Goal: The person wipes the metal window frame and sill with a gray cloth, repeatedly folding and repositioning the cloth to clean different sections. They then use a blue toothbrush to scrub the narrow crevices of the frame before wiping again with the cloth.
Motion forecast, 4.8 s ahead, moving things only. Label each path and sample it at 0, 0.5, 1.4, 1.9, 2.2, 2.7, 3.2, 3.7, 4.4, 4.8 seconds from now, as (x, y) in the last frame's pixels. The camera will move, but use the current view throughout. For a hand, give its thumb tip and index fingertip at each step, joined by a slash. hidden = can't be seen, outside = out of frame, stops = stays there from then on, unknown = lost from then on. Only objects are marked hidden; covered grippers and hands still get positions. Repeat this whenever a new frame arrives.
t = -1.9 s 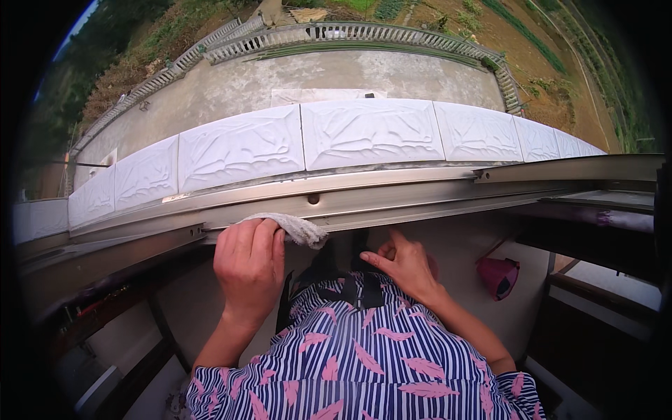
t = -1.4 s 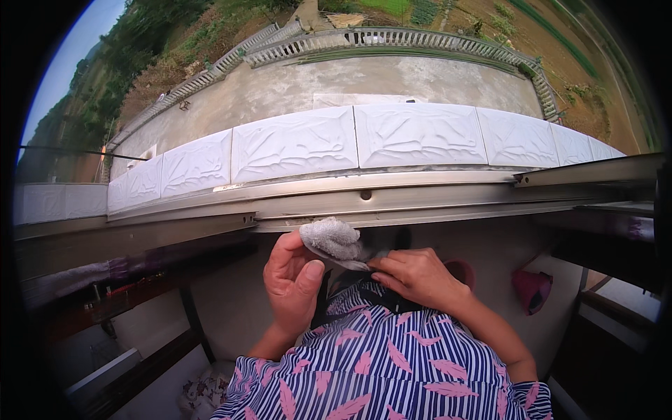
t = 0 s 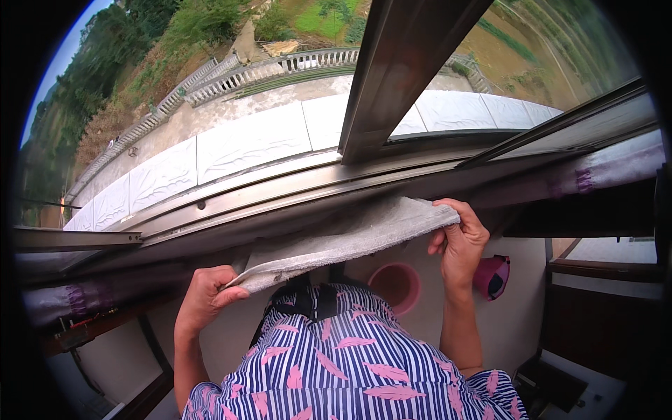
gray cloth: (346, 239) (317, 219) (194, 250) (162, 267) (176, 269) (199, 266) (234, 274) (228, 244) (251, 188) (262, 193)
left hand: (248, 293)/(234, 288) (188, 264)/(195, 259) (156, 301)/(153, 282) (128, 315)/(123, 301) (147, 295)/(155, 284) (156, 305)/(138, 309) (178, 306)/(172, 293) (161, 262)/(158, 250) (224, 232)/(215, 212) (310, 242)/(300, 208)
right hand: (442, 211)/(436, 205) (424, 190)/(434, 171) (254, 245)/(240, 211) (214, 275)/(184, 252) (227, 281)/(193, 264) (349, 181)/(370, 186) (372, 236)/(363, 195) (372, 204)/(388, 204) (330, 230)/(322, 205) (352, 231)/(340, 201)

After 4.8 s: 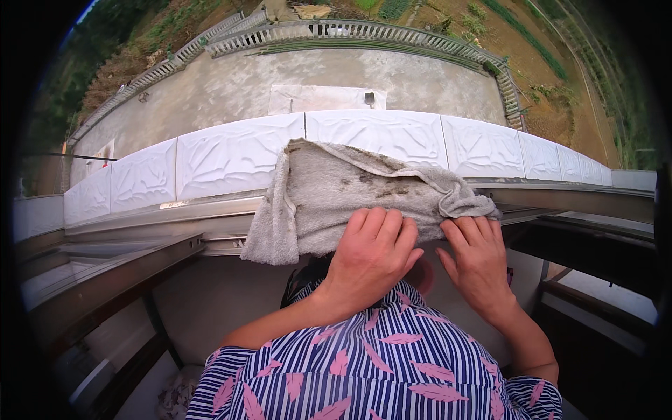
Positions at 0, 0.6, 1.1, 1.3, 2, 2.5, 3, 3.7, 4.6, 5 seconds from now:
gray cloth: (357, 194) (349, 193) (312, 202) (334, 204) (455, 200) (296, 224) (302, 223) (264, 229) stops
left hand: (407, 259)/(408, 226) (382, 246)/(358, 243) (294, 244)/(276, 239) (374, 242)/(356, 232) (477, 232)/(464, 231) (286, 243)/(273, 246) (296, 243)/(280, 242) (255, 255)/(245, 239) (257, 252)/(249, 230) (300, 252)/(287, 227)
right hand: (445, 253)/(445, 226) (393, 259)/(402, 241) (349, 272)/(336, 237) (395, 265)/(380, 224) (498, 247)/(496, 213) (346, 280)/(325, 234) (358, 272)/(330, 226) (314, 273)/(290, 237) (309, 256)/(312, 240) (330, 255)/(324, 241)

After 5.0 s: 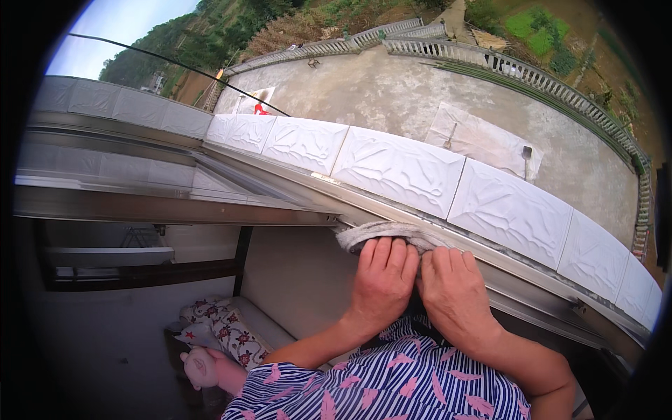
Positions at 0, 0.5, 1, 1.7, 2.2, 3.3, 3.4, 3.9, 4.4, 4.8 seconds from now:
gray cloth: (394, 235) (379, 223) (432, 258) (400, 241) (491, 293) (427, 271) (441, 272) (485, 299) (474, 303) (422, 258)
left hand: (410, 270)/(412, 245) (377, 256)/(374, 226) (421, 283)/(430, 261) (372, 255)/(381, 242) (459, 306)/(471, 288) (404, 281)/(409, 270) (442, 297)/(448, 282) (483, 321)/(485, 299) (474, 311)/(466, 296) (425, 285)/(404, 260)
right hand: (431, 285)/(433, 273) (396, 275)/(391, 247) (464, 303)/(462, 284) (423, 286)/(428, 276) (505, 327)/(508, 310) (427, 309)/(427, 289) (469, 315)/(464, 298) (509, 335)/(513, 319) (498, 341)/(502, 322) (441, 300)/(439, 277)

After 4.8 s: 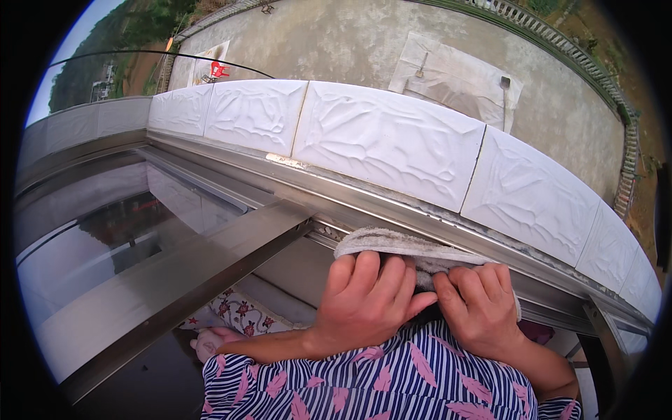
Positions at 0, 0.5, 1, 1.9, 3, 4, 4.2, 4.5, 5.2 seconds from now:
gray cloth: (422, 255) (381, 235) (363, 341) (277, 308) (261, 255) (302, 337) (314, 343) (293, 345) (324, 300)
metal-framed sliding window pane: (116, 241) (116, 241) (116, 241) (114, 284) hidden hidden hidden hidden hidden
left hand: (429, 292)/(400, 263) (350, 265)/(351, 246) (400, 318)/(394, 271) (254, 297)/(245, 282) (213, 206)/(221, 187) (270, 352)/(296, 324) (288, 374)/(329, 351) (249, 376)/(297, 353) (224, 249)/(235, 240)
right hand: (447, 304)/(445, 278) (402, 283)/(399, 270) (351, 391)/(335, 384) (476, 311)/(504, 292) unknown

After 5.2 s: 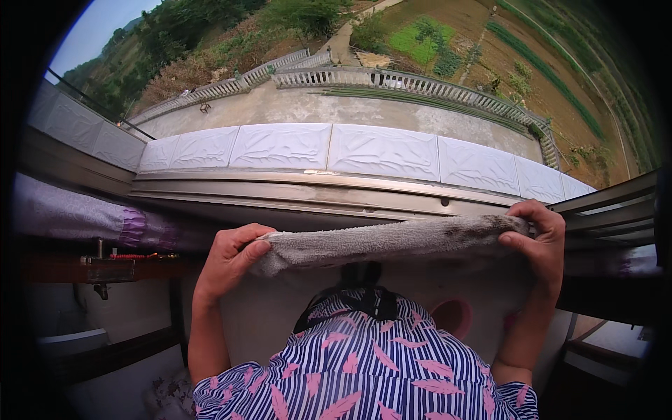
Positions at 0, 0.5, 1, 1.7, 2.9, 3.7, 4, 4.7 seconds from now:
gray cloth: (388, 241) (328, 256) (246, 206) (283, 187) (247, 181) (190, 184) (240, 183) (211, 190)
left hand: (270, 242)/(274, 242) (215, 264)/(209, 244) (143, 202)/(141, 184) (241, 180)/(247, 156) (292, 191)/(287, 189) (205, 177)/(202, 179) (297, 187)/(289, 185) (194, 181)/(191, 178)
right hand: (503, 238)/(509, 217) (462, 295)/(446, 263) (409, 274)/(420, 253) (384, 208)/(382, 172) (308, 202)/(301, 189) (214, 189)/(207, 181) (314, 195)/(307, 185) (224, 187)/(207, 177)

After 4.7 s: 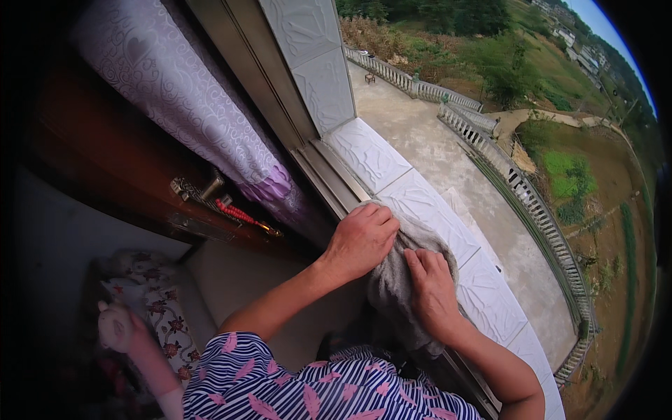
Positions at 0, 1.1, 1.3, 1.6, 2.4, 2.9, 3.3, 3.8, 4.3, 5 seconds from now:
gray cloth: (404, 268) (440, 315) (429, 321) (402, 286) (393, 210) (382, 227) (408, 203) (359, 200) (366, 203) (361, 200)
left hand: (392, 235)/(392, 230) (428, 309)/(438, 292) (365, 269)/(346, 243) (383, 301)/(373, 271) (343, 229)/(344, 207) (373, 189)/(379, 183) (358, 175)/(362, 156) (333, 233)/(336, 211) (336, 242)/(339, 206) (330, 225)/(336, 202)
right hand: (418, 279)/(411, 252) (459, 335)/(458, 314) (453, 331)/(458, 306) (411, 265)/(405, 237) (515, 143)/(512, 135) (461, 184)/(453, 166) (414, 190)/(399, 159) (333, 157)/(331, 152) (351, 172)/(342, 164) (337, 171)/(336, 159)

